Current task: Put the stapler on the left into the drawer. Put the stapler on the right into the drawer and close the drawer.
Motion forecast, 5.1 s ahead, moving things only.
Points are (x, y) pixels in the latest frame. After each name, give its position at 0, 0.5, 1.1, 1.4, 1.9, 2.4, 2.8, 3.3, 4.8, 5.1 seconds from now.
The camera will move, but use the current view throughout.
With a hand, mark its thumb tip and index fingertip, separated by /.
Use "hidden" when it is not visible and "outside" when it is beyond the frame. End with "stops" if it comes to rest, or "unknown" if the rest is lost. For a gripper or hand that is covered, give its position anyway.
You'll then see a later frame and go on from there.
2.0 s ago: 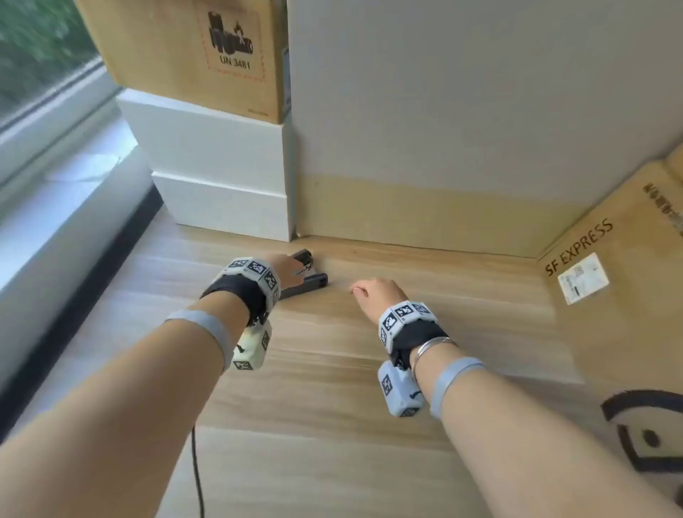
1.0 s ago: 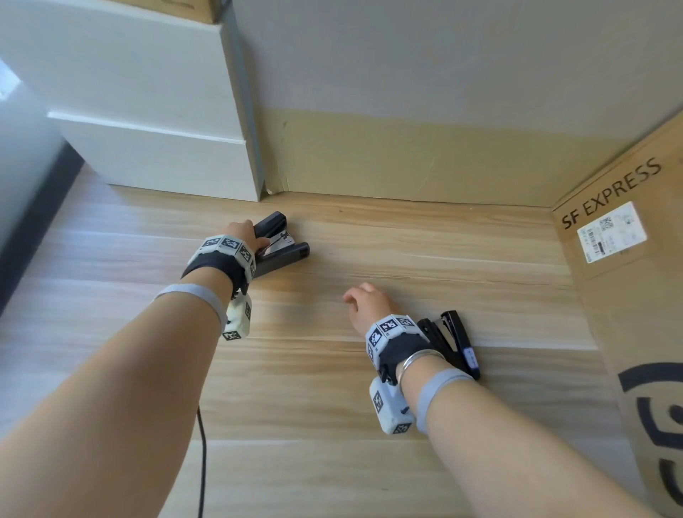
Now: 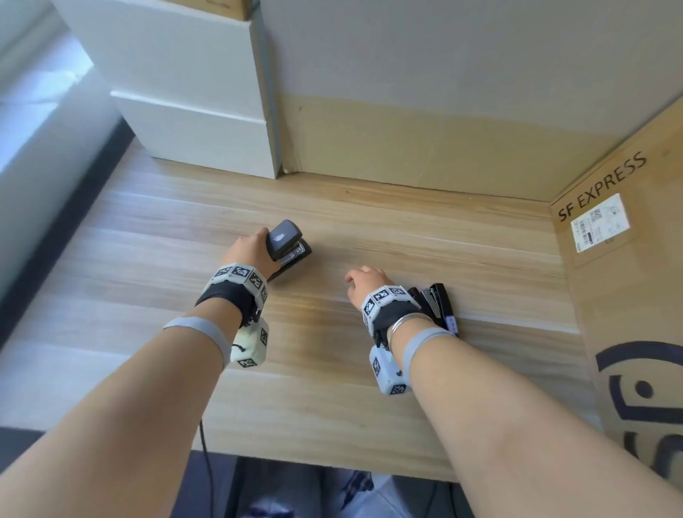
large dark gray stapler: (284, 250) (154, 338) outside (53, 512) (104, 482) (119, 479) (109, 483) hidden hidden hidden
small black stapler: (438, 309) (438, 309) (438, 309) (438, 309) (438, 309) (438, 309) (438, 309) (438, 309) (376, 308) (295, 343)
left hand: (274, 261)/(267, 245) (145, 359)/(127, 345) outside outside (99, 506)/(84, 501) (116, 500)/(97, 497) (98, 494)/(78, 477) (88, 403)/(83, 393) (271, 328)/(278, 328) (205, 363)/(216, 363)
right hand: (354, 283)/(346, 279) (281, 325)/(273, 314) (166, 387)/(159, 350) (165, 388)/(157, 349) (165, 389)/(158, 350) (165, 390)/(159, 349) (164, 390)/(159, 351) (206, 365)/(204, 326) (374, 333)/(394, 300) (281, 374)/(301, 323)

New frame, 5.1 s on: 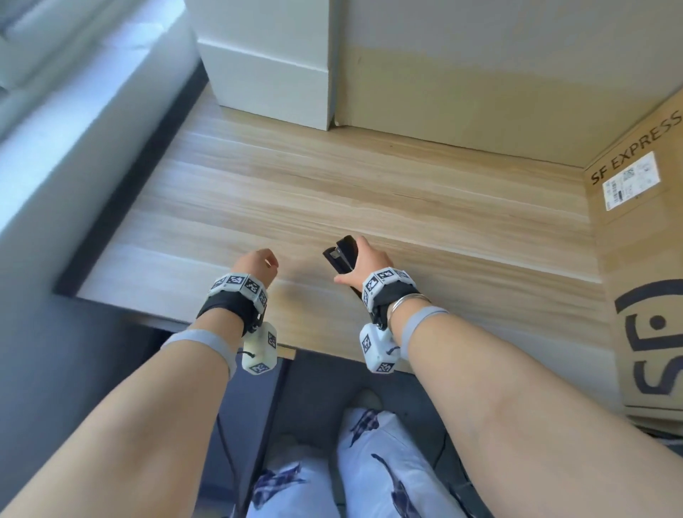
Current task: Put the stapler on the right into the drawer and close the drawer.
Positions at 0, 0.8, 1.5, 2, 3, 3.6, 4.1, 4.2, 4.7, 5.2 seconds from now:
small black stapler: (344, 260) (201, 384) (223, 395) (216, 394) (198, 395) hidden hidden hidden hidden hidden
gray drawer with wooden front: (235, 427) (235, 427) (235, 427) (235, 427) (206, 421) (218, 377) (219, 347) (220, 340) (211, 338) (203, 335)
left hand: (269, 269)/(277, 270) (133, 402)/(144, 402) (155, 417)/(166, 416) (143, 432)/(154, 431) outside/(120, 507) (168, 401)/(141, 402) (203, 337)/(186, 352) (210, 333)/(193, 346) (214, 333)/(205, 349) (197, 345)/(191, 349)
right hand: (333, 280)/(350, 244) (191, 389)/(207, 373) (215, 387)/(238, 382) (221, 371)/(232, 367) (244, 296)/(225, 275) stops

